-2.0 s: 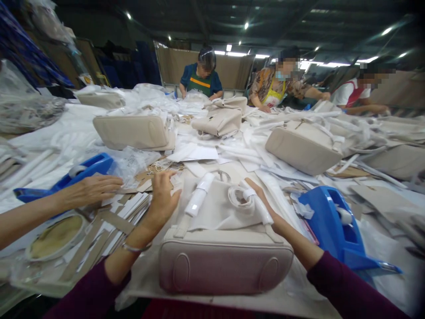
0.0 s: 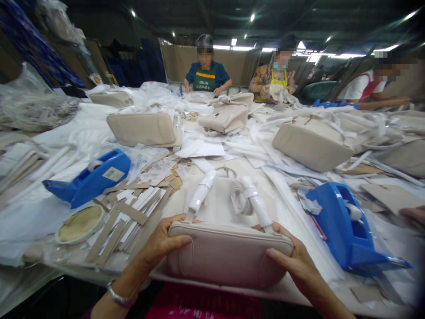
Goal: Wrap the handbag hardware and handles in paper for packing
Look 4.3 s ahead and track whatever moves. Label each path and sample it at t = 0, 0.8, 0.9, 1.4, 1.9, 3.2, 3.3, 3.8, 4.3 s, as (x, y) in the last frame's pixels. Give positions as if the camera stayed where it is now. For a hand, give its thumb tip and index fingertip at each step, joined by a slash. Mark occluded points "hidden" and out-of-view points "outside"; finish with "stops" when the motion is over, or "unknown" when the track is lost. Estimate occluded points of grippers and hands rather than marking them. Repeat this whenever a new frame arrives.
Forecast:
beige handbag with wrapped straps: (228, 236) (222, 239) (224, 238) (220, 236) (218, 239) (225, 235) (225, 233) (222, 230) (230, 232)
left hand: (190, 240)/(196, 223) (189, 251)/(184, 219) (190, 252)/(185, 217) (189, 249)/(185, 214) (188, 250)/(184, 225) (187, 239)/(185, 231) (189, 232)/(186, 226) (194, 219)/(186, 214) (213, 225)/(227, 214)
right hand: (267, 249)/(260, 236) (221, 225)/(208, 230) (219, 227)/(205, 238) (210, 220)/(196, 229) (219, 220)/(210, 212) (268, 250)/(270, 232) (267, 243)/(274, 222) (256, 224)/(263, 210) (256, 222)/(255, 219)

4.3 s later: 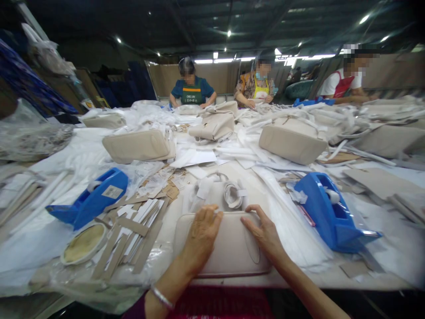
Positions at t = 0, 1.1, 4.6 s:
beige handbag with wrapped straps: (224, 230) (221, 233) (218, 208)
left hand: (208, 226)/(220, 215) (188, 188)/(185, 184) (221, 225)/(220, 217)
right hand: (246, 218)/(247, 215) (214, 218)/(204, 209) (228, 136)/(226, 134)

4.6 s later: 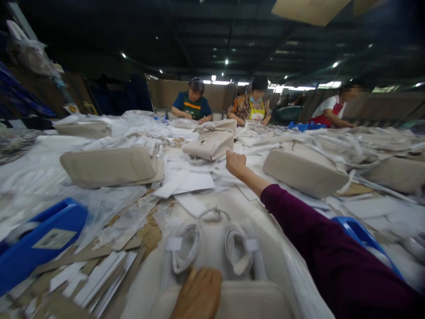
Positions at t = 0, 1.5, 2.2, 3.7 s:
beige handbag with wrapped straps: (219, 279) outside outside outside
left hand: outside/(223, 299) outside outside (228, 313)/(227, 309)
right hand: (231, 160)/(229, 157) outside outside/(289, 318) outside/(226, 314)

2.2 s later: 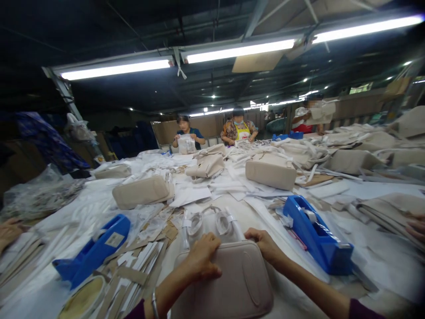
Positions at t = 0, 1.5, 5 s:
beige handbag with wrapped straps: (221, 263) (218, 263) (213, 248)
left hand: (220, 277)/(220, 255) (217, 248)/(219, 252) (217, 215)/(220, 215)
right hand: (247, 246)/(246, 244) (224, 257)/(213, 241) (171, 180)/(175, 180)

